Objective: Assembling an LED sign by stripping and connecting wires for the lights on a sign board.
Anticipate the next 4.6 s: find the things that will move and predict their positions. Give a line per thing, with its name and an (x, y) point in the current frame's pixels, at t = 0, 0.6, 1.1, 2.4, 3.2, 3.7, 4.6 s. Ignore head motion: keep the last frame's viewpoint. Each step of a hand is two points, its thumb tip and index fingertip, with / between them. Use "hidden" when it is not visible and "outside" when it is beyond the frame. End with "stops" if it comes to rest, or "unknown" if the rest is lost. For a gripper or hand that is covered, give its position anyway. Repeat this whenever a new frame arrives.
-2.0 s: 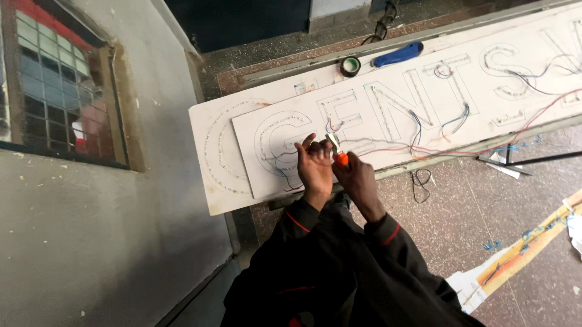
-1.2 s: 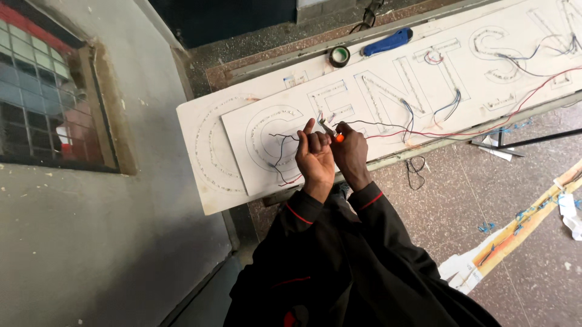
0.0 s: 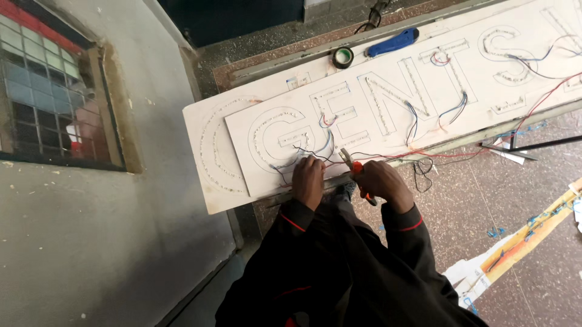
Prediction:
orange-handled pliers: (355, 166) (353, 174) (336, 155) (326, 143) (329, 134) (334, 164) (339, 112)
long red wire: (400, 155) (400, 126) (398, 139) (397, 119) (391, 93) (393, 129) (399, 155)
long black wire: (373, 154) (376, 140) (377, 141) (375, 141) (379, 144) (373, 145) (347, 180)
left hand: (326, 170)/(323, 170) (325, 142)/(315, 123) (325, 152)/(317, 130) (287, 138)/(294, 121) (292, 137)/(299, 122) (291, 148)/(294, 139) (314, 165)/(306, 156)
right hand: (354, 179)/(361, 193) (353, 187)/(357, 195) (336, 165)/(346, 167) (324, 149)/(335, 148) (327, 139)/(337, 138) (340, 174)/(344, 170) (342, 130)/(348, 110)

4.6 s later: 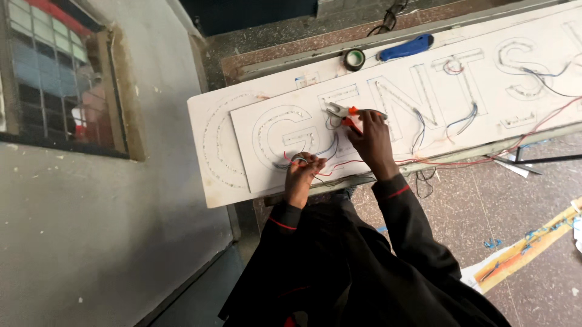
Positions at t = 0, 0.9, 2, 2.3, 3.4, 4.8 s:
long red wire: (405, 163) (405, 150) (406, 145) (405, 146) (404, 149) (401, 154)
long black wire: (350, 183) (414, 176) (414, 168) (410, 168) (409, 168) (399, 166)
left hand: (318, 166)/(310, 156) (295, 162)/(292, 158) (297, 170)/(293, 162) (295, 170)/(289, 169) (315, 161)/(310, 162) (315, 163)/(309, 161)
right hand: (349, 133)/(356, 112) (332, 166)/(332, 165) (336, 161)/(333, 159) (330, 162)/(329, 159) (338, 159)/(337, 158) (333, 161)/(331, 157)

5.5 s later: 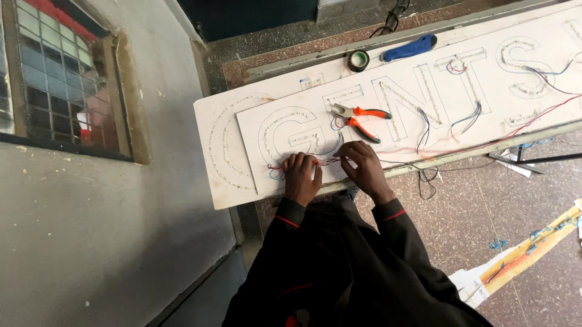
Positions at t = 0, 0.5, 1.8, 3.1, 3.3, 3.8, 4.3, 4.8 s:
long red wire: (407, 153) (407, 149) (411, 161) (413, 146) (411, 141) (408, 131) stops
long black wire: (402, 163) (402, 166) (409, 166) (412, 152) (407, 148) (394, 139) (394, 138) (398, 132)
left hand: (319, 166)/(316, 165) (317, 171)/(317, 163) (280, 176)/(283, 176) (331, 164)/(330, 165) (328, 160)/(327, 162) (319, 162)/(325, 159) (320, 160)/(326, 159) (325, 159)/(333, 153)
right hand: (341, 158)/(337, 157) (341, 166)/(339, 162) (348, 172)/(344, 169) (340, 161)/(338, 153) (340, 154)/(342, 144) (332, 173)/(325, 162) (334, 169)/(335, 155) (334, 175)/(333, 170)

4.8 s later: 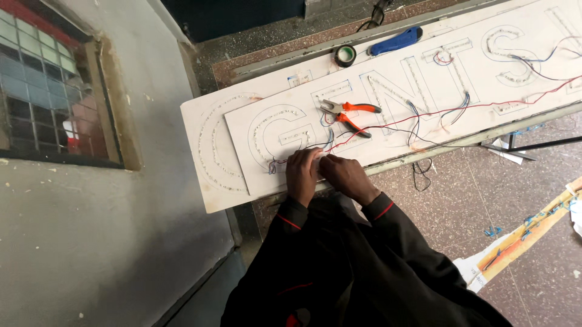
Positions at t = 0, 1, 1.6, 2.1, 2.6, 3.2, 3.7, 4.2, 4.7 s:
long red wire: (397, 122) (397, 136) (398, 140) (397, 144) (395, 132) (396, 130) (396, 131) (396, 139) (397, 136)
long black wire: (387, 127) (387, 140) (389, 145) (388, 146) (384, 138) (389, 135) (391, 136) (386, 138) (391, 139)
left hand: (315, 157)/(323, 150) (322, 163)/(323, 160) (322, 163)/(321, 164) (324, 160)/(326, 160) (321, 162)/(322, 160) (320, 161)/(323, 160) (324, 161)/(325, 163) (327, 156)/(327, 155) (327, 156)/(329, 158)
right hand: (325, 172)/(324, 167) (328, 158)/(329, 157) (325, 159)/(327, 157) (327, 151)/(330, 150) (339, 160)/(344, 161) (322, 165)/(326, 161) (327, 164)/(329, 163) (333, 152)/(337, 152) (333, 151)/(336, 150)

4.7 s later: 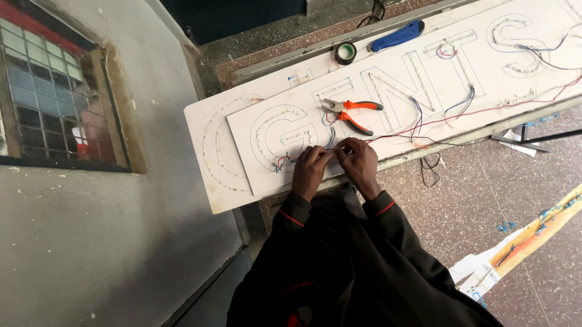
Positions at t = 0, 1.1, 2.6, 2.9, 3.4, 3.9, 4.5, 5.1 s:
long red wire: (400, 133) (400, 127) (415, 125) (416, 124) (420, 125) (417, 126) (416, 120) (418, 126)
long black wire: (395, 136) (393, 134) (409, 135) stops
right hand: (335, 150)/(339, 149) (336, 150)/(339, 152) (349, 159)/(354, 163) (339, 162)/(348, 151) (341, 151)/(342, 150) (347, 140)/(346, 136) (338, 162)/(339, 156) (341, 148)/(345, 150)

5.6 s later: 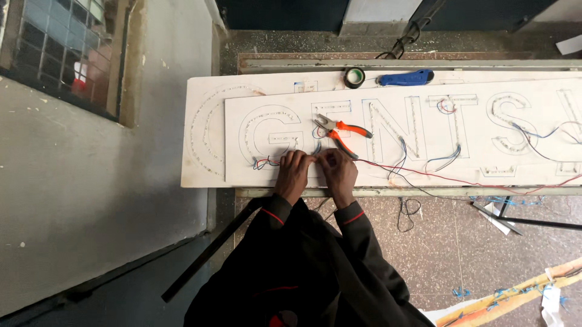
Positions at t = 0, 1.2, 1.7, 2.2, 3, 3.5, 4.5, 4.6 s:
right hand: (317, 158)/(324, 157) (320, 171)/(320, 164) (315, 174)/(317, 166) (317, 169)/(316, 169) (321, 158)/(324, 156) (313, 176)/(318, 169) (321, 161)/(323, 160) (322, 160)/(323, 160)

